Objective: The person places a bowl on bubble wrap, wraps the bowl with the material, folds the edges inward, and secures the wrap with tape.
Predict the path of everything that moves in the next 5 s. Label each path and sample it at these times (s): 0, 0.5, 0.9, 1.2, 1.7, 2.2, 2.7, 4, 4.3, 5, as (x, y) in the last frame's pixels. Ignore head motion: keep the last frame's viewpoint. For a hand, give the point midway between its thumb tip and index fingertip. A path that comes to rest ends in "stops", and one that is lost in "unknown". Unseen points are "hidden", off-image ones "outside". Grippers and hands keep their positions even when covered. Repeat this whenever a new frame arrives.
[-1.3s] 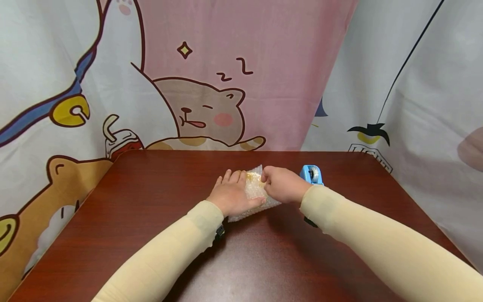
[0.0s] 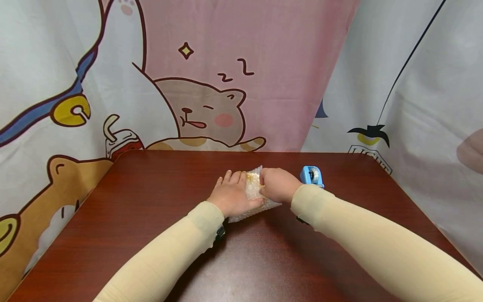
right hand: (267, 190) (267, 190) (268, 189) (269, 190) (269, 190) (272, 188) (275, 189) stops

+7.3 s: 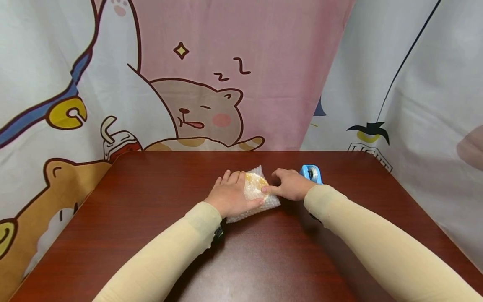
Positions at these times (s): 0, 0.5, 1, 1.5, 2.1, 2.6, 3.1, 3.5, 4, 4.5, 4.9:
right hand: (272, 184) (272, 183) (273, 182) (273, 182) (269, 183) (264, 184) (271, 181) (277, 181) (280, 180) stops

